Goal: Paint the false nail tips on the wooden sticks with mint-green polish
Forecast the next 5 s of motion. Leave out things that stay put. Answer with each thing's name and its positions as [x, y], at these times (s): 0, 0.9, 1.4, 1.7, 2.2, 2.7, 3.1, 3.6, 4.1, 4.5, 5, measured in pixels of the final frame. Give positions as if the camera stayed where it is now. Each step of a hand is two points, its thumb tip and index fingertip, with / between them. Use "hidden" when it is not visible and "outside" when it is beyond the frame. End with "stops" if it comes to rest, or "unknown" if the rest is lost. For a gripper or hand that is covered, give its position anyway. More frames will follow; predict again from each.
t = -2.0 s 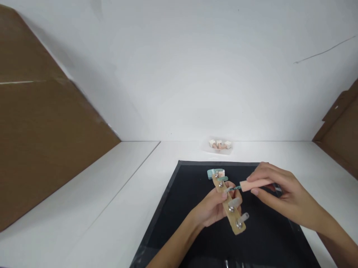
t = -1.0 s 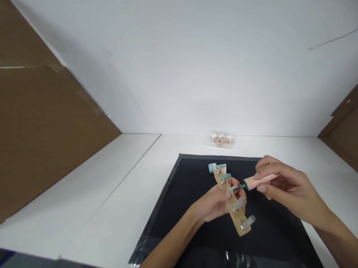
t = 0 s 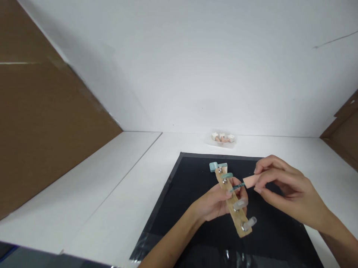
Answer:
pink-handled polish brush: [253, 180] [251, 184] [254, 182] [253, 184] [251, 179] [249, 182] [247, 182] [245, 182] [252, 180] [249, 182] [251, 179]
right hand: [259, 185]/[257, 194] [258, 188]/[252, 197] [261, 186]/[255, 193] [262, 187]/[257, 196] [250, 181]/[250, 178] [249, 184]/[255, 182] [247, 187]/[257, 186] [247, 183]/[254, 190] [258, 182]/[250, 183] [258, 184]/[247, 185] [261, 182]/[245, 184]

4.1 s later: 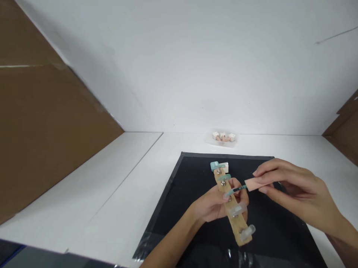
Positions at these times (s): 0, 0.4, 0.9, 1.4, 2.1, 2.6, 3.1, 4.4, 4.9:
wooden stick with false nail tips: [232, 206] [231, 204] [233, 201] [234, 205] [238, 206] [236, 209] [238, 210] [238, 204] [238, 201]
pink-handled polish brush: [256, 183] [252, 185] [255, 182] [256, 183] [263, 191] [265, 189] [264, 195] [257, 185] [255, 184]
left hand: [231, 196]/[236, 194] [230, 193]/[235, 192] [232, 191]/[236, 190] [234, 197]/[237, 193] [245, 206]/[243, 200] [242, 212]/[241, 203] [245, 213]/[242, 204] [234, 192]/[243, 192] [235, 188]/[244, 193]
right hand: [262, 185]/[254, 186] [263, 187]/[251, 189] [265, 186]/[249, 188] [266, 186]/[250, 187] [268, 192]/[262, 199] [270, 189]/[266, 197] [267, 191]/[266, 202] [267, 187]/[259, 199] [265, 186]/[258, 196]

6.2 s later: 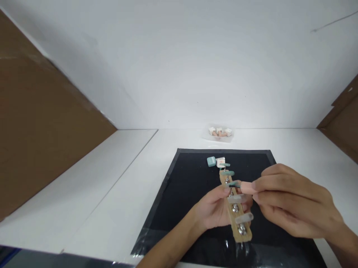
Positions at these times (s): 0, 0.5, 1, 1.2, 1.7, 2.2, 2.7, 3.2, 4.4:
pink-handled polish brush: [251, 188] [252, 189] [251, 192] [255, 188] [254, 191] [256, 175] [251, 184] [247, 187] [245, 185]
left hand: [230, 189]/[240, 202] [230, 192]/[241, 204] [231, 194]/[243, 208] [230, 195]/[240, 201] [229, 192]/[239, 199] [227, 192]/[235, 191] [230, 196]/[238, 182] stops
right hand: [260, 193]/[252, 205] [261, 193]/[254, 206] [262, 192]/[255, 206] [262, 189]/[255, 201] [264, 191]/[257, 204] [255, 182]/[252, 172] [251, 182]/[248, 181] [246, 185]/[244, 185] [245, 190]/[244, 184]

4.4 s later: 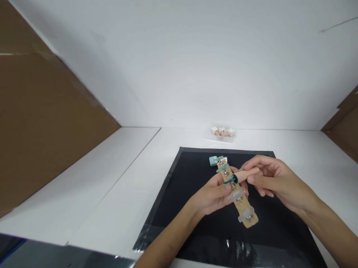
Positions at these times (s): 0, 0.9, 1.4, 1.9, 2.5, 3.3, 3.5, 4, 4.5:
wooden stick with false nail tips: [237, 191] [236, 194] [231, 192] [232, 192] [235, 194] [237, 197] [239, 197] [239, 200] [240, 201]
pink-handled polish brush: [244, 175] [246, 172] [255, 178] [251, 176] [257, 176] [260, 179] [258, 178] [257, 180] [258, 181]
left hand: [230, 186]/[239, 175] [231, 188]/[242, 184] [226, 183]/[237, 178] [227, 182]/[239, 176] [231, 186]/[240, 180] [236, 193]/[241, 184] [238, 192]/[244, 184] [240, 196]/[245, 186] [242, 196]/[245, 190]
right hand: [244, 178]/[243, 174] [246, 177]/[251, 173] [256, 179]/[246, 179] [253, 178]/[238, 179] [257, 174]/[247, 180] [260, 171]/[257, 180] [257, 171]/[256, 182] [254, 171]/[256, 183] [253, 171]/[259, 184]

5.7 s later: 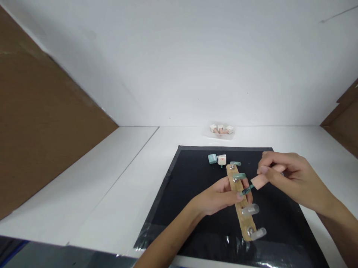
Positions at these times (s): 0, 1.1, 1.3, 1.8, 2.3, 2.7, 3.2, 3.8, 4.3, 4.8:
wooden stick with false nail tips: [242, 201] [239, 198] [238, 196] [238, 195] [238, 195] [238, 196] [239, 198] [243, 200] [248, 200] [250, 204]
pink-handled polish brush: [264, 179] [265, 176] [271, 171] [261, 181] [273, 174] [267, 176] [271, 167] [280, 160] [298, 156] [297, 158]
left hand: [244, 198]/[247, 189] [239, 191]/[244, 184] [237, 190]/[243, 182] [237, 188]/[243, 183] [236, 187]/[244, 182] [236, 188]/[243, 182] [238, 193]/[244, 186] [246, 200]/[251, 189] [257, 202]/[250, 202] [246, 203]/[242, 203]
right hand: [259, 169]/[265, 182] [265, 166]/[266, 179] [271, 163]/[268, 175] [262, 175]/[257, 188] [273, 167]/[270, 181] [267, 170]/[263, 181] [267, 159]/[269, 171] [274, 153]/[279, 165] [291, 147]/[295, 160] [293, 149]/[294, 161]

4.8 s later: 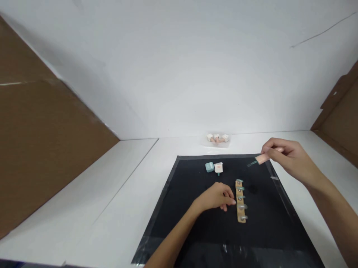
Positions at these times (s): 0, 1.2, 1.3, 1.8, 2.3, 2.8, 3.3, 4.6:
pink-handled polish brush: [266, 156] [268, 177] [267, 176] [334, 205] [297, 218] [283, 210] [278, 191] [257, 158]
square white polish bottle: [219, 167] [223, 172] [225, 173] [233, 167] [234, 166] [236, 167] [238, 168] [216, 162]
left hand: [236, 203]/[233, 203] [224, 180]/[232, 168] [225, 182]/[233, 166] [227, 168]/[243, 155] [227, 166]/[242, 150] [232, 168]/[241, 152] [235, 171]/[244, 153] [218, 168]/[219, 159]
right hand: [262, 149]/[264, 159] [269, 170]/[267, 177] [268, 170]/[265, 175] [313, 203]/[318, 202] [288, 213]/[269, 205] [274, 202]/[260, 206] [271, 192]/[260, 190] [258, 152]/[256, 158]

